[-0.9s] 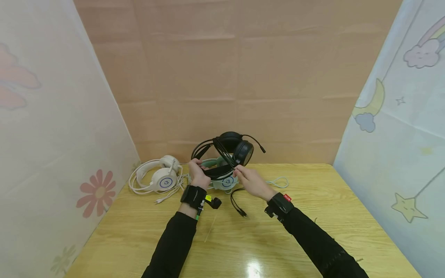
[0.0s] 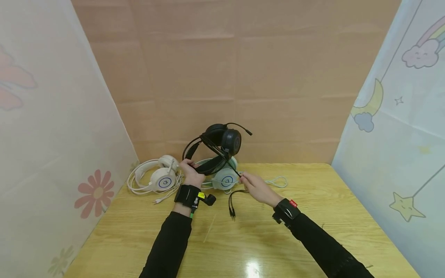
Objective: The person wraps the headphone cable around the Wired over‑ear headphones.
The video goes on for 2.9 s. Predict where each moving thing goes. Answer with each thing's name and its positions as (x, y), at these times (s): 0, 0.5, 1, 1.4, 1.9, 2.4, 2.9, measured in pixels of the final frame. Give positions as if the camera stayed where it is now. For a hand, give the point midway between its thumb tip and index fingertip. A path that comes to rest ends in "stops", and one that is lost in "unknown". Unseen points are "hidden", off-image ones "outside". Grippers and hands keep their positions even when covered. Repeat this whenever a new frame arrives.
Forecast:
black over-ear headset with microphone: (216, 148) (215, 146) (220, 145) (216, 146) (212, 146) (221, 150) (224, 159)
right hand: (244, 182) (248, 181) (254, 179) (259, 176) (260, 179) (258, 173) (257, 159)

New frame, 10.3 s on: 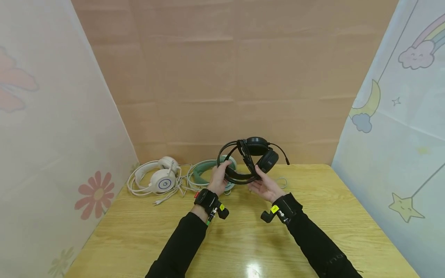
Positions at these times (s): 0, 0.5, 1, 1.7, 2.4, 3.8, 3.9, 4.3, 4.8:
black over-ear headset with microphone: (249, 159) (262, 161) (280, 164) (313, 169) (312, 175) stops
left hand: (233, 164) (236, 165) (234, 179) (229, 189) (227, 190) (193, 180) stops
right hand: (259, 170) (271, 172) (290, 174) (322, 176) (320, 181) (254, 177) (246, 176) (230, 176) (219, 181)

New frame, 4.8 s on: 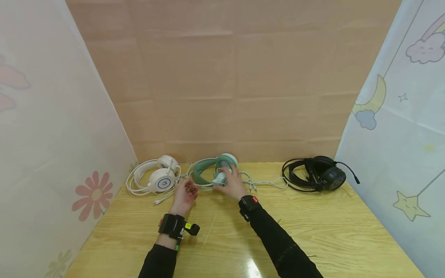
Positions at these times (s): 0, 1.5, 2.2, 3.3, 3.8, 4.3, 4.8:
mint green over-ear headphones: (214, 171) (223, 182) (219, 175) (209, 163) (212, 162) (212, 163) (218, 174)
left hand: (192, 182) (204, 178) (196, 185) (190, 180) stops
right hand: (220, 181) (239, 199) (240, 187) (236, 189) (241, 183) (239, 174) (245, 163)

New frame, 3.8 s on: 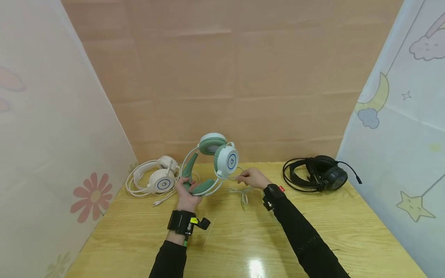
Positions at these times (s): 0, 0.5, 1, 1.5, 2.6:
mint green over-ear headphones: (211, 163) (211, 163) (217, 174) (226, 184) (225, 182)
left hand: (191, 179) (190, 180) (191, 182) (200, 184) (200, 179)
right hand: (240, 184) (239, 175) (245, 163) (242, 161) (238, 159)

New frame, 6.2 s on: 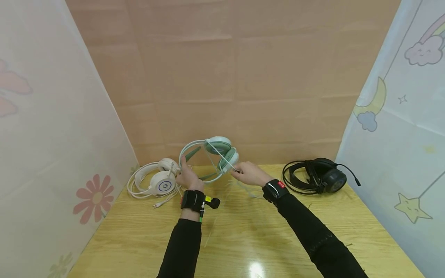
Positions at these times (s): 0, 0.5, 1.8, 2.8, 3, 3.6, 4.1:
mint green over-ear headphones: (211, 158) (203, 154) (202, 150) (208, 149) (211, 151) (219, 158) (227, 171)
left hand: (185, 164) (181, 165) (180, 166) (184, 166) (185, 165) (192, 165) (200, 164)
right hand: (238, 178) (234, 183) (242, 184) (240, 187) (243, 182) (243, 173) (247, 158)

